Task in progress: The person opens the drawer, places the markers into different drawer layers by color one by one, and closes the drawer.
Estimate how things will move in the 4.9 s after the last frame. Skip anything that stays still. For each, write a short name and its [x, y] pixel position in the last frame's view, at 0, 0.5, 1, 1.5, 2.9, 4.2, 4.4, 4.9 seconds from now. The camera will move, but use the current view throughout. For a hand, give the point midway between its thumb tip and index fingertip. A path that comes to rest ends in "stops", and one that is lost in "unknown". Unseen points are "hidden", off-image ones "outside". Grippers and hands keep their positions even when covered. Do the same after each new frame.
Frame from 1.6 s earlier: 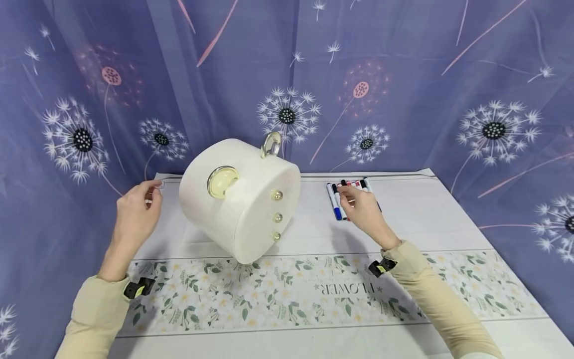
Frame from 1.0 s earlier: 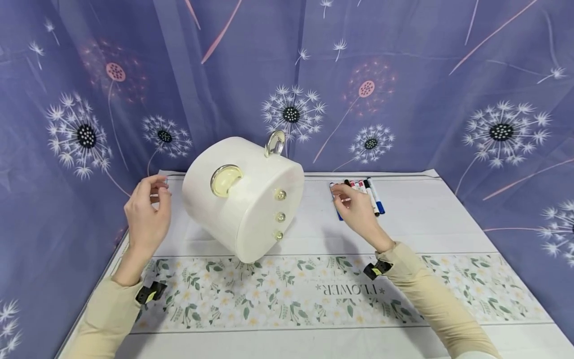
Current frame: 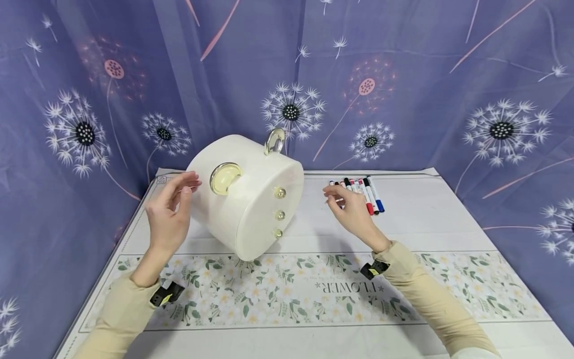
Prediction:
left hand: [194, 180] [211, 177] [218, 177] stops
right hand: [329, 194] [322, 194] [315, 195] [308, 195] [286, 197] stops

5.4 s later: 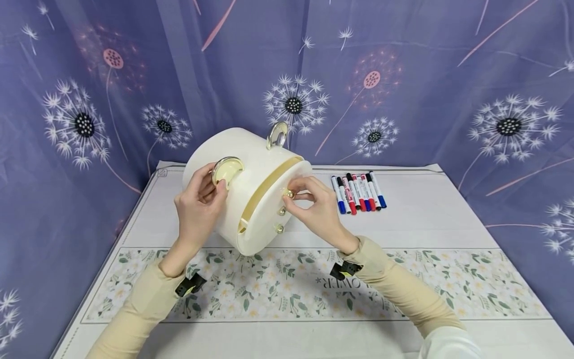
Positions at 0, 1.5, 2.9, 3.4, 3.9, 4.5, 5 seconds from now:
right hand: [290, 193] [299, 198] [308, 204] [312, 207] [317, 199] [333, 185] [336, 184]

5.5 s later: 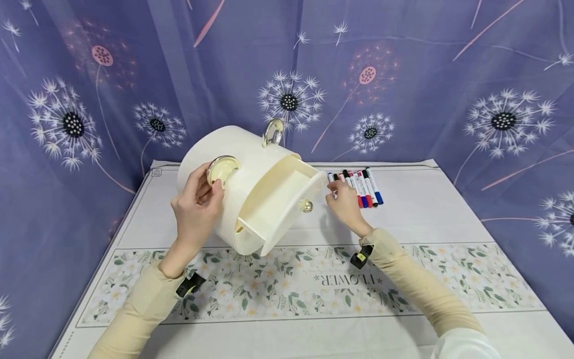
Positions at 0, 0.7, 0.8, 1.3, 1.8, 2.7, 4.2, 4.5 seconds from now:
right hand: [333, 190] [337, 194] [337, 194] [335, 197] [336, 203] [336, 202] [338, 196] [340, 196]

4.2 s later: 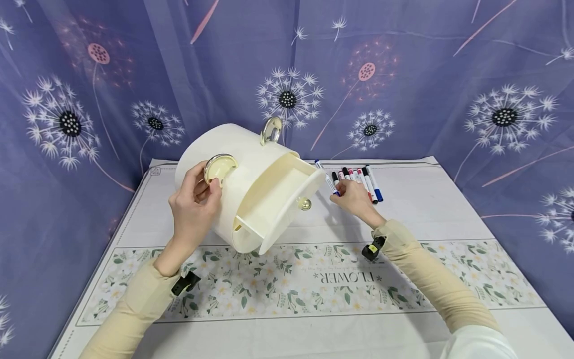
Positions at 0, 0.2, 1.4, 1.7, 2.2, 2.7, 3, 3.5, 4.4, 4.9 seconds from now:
white marker with blue cap: [327, 177] [329, 177] [332, 168] [331, 168] [332, 166] [333, 161] [330, 159] [324, 164] [305, 172] [300, 183]
right hand: [338, 194] [339, 193] [344, 186] [345, 185] [345, 182] [345, 175] [344, 171] [342, 162] [335, 154] [328, 160]

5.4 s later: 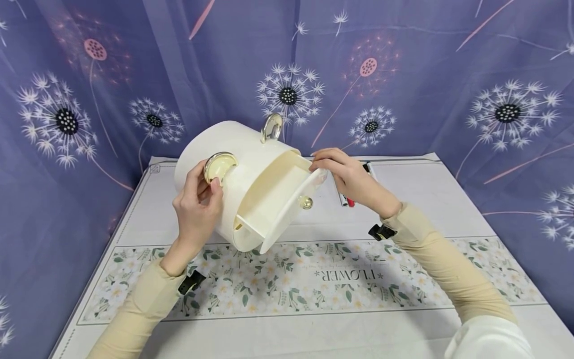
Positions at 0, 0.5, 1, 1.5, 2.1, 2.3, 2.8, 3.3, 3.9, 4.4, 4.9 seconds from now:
right hand: [323, 165] [323, 167] [331, 160] [336, 162] [344, 166] [352, 165] [362, 164] [355, 174] [367, 172] [370, 172] [367, 188]

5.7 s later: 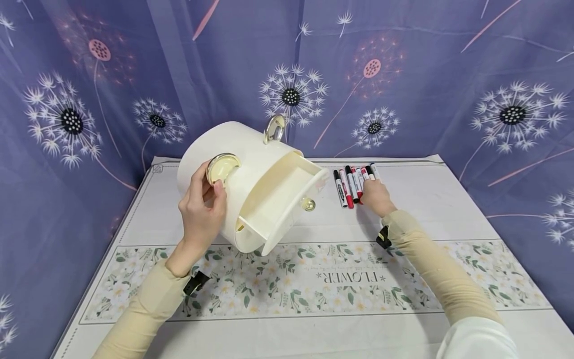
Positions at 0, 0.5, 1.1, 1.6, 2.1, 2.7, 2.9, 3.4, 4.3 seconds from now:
white marker with blue cap: [361, 181] [362, 181] [363, 176] [361, 174] [359, 169] [355, 165] [352, 162] [345, 150] [324, 162]
right hand: [368, 197] [369, 197] [371, 193] [370, 187] [372, 183] [369, 177] [367, 174] [362, 163] [345, 157]

